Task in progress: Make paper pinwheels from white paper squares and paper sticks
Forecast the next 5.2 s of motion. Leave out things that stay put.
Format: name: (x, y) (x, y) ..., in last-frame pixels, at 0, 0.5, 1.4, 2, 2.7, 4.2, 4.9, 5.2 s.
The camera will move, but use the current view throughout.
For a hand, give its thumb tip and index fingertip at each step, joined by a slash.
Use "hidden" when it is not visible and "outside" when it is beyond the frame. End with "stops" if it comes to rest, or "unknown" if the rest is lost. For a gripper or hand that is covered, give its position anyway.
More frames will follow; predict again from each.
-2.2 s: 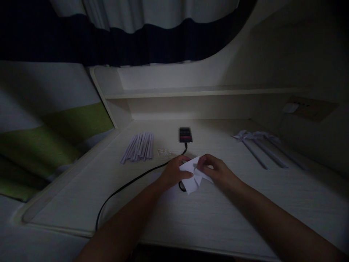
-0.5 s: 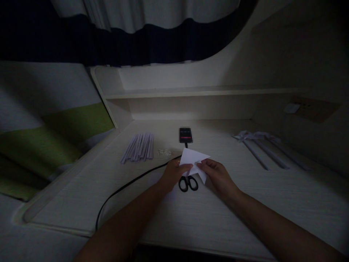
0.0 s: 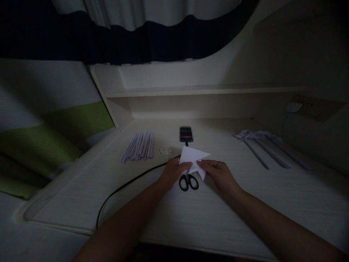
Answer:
white paper pinwheel head: (194, 161) (194, 161) (195, 177) (195, 176) (194, 176) (195, 175) (196, 162) (196, 163)
left hand: (192, 164)/(193, 164) (192, 165)/(193, 165) (196, 178)/(194, 178) (196, 178)/(194, 176) (196, 177)/(195, 175) (196, 175)/(194, 172) (196, 167)/(197, 165) (195, 168)/(195, 169)
right hand: (199, 163)/(195, 165) (199, 161)/(197, 167) (204, 173)/(198, 171) (205, 175)/(197, 177) (204, 175)/(195, 178) (197, 178)/(194, 177) (197, 166)/(198, 169) (195, 168)/(198, 172)

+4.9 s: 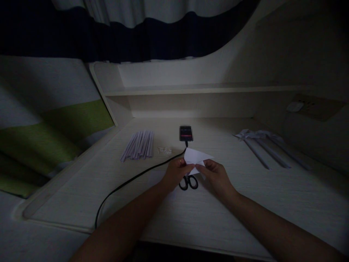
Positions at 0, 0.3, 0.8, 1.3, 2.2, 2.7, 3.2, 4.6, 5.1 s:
white paper pinwheel head: (195, 161) (195, 162) (194, 162) (195, 162) (199, 175) (196, 175) (196, 174) hidden (171, 150)
left hand: (195, 166)/(197, 164) (194, 168)/(195, 168) (194, 167)/(194, 166) (195, 168)/(194, 165) (197, 179)/(196, 178) (196, 178)/(196, 176) (196, 176)/(194, 175) unknown
right hand: (196, 165)/(198, 168) (194, 167)/(198, 171) (197, 166)/(198, 168) (197, 165)/(198, 168) (200, 163)/(201, 163) (203, 173)/(197, 173) (202, 175)/(197, 176) (188, 188)/(182, 177) (202, 178)/(196, 174)

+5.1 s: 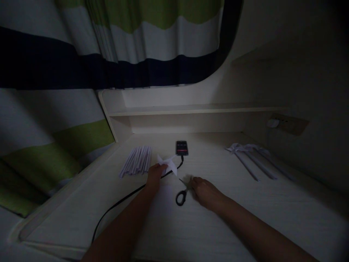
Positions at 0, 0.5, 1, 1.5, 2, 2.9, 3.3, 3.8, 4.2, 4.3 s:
white paper pinwheel head: (167, 164) (170, 166) (177, 172) (183, 176) (183, 177) (187, 176) (185, 185) (184, 185) (183, 180) (184, 180)
black-handled scissors: (185, 189) (194, 177) (212, 177) (203, 181) (204, 180) (207, 181) (205, 201) (205, 194) (206, 189) (206, 188)
left hand: (167, 166)/(165, 169) (169, 166)/(168, 168) (177, 172)/(178, 172) (183, 176)/(183, 178) (183, 177)/(184, 177) (185, 180)/(185, 183) (184, 187)/(180, 191) (181, 185)/(181, 189) (183, 181)/(184, 183) (182, 181)/(184, 182)
right hand: (197, 192)/(191, 188) (204, 181)/(197, 174) (194, 175)/(197, 178) (191, 179)/(191, 183) (191, 178)/(192, 184) (191, 180)/(197, 188) (192, 193)/(192, 195) (191, 189)/(192, 193) (190, 183)/(196, 191) (190, 183)/(195, 191)

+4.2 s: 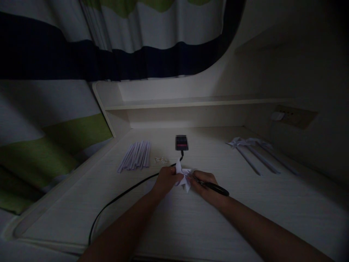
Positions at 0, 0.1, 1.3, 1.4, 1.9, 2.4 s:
black-handled scissors: (208, 185) (208, 184) (210, 189) (211, 184) (212, 200) hidden
right hand: (190, 178)/(196, 186) (190, 178)/(196, 186) (191, 179)/(193, 188) (190, 177)/(194, 187) (193, 186)/(191, 189) unknown

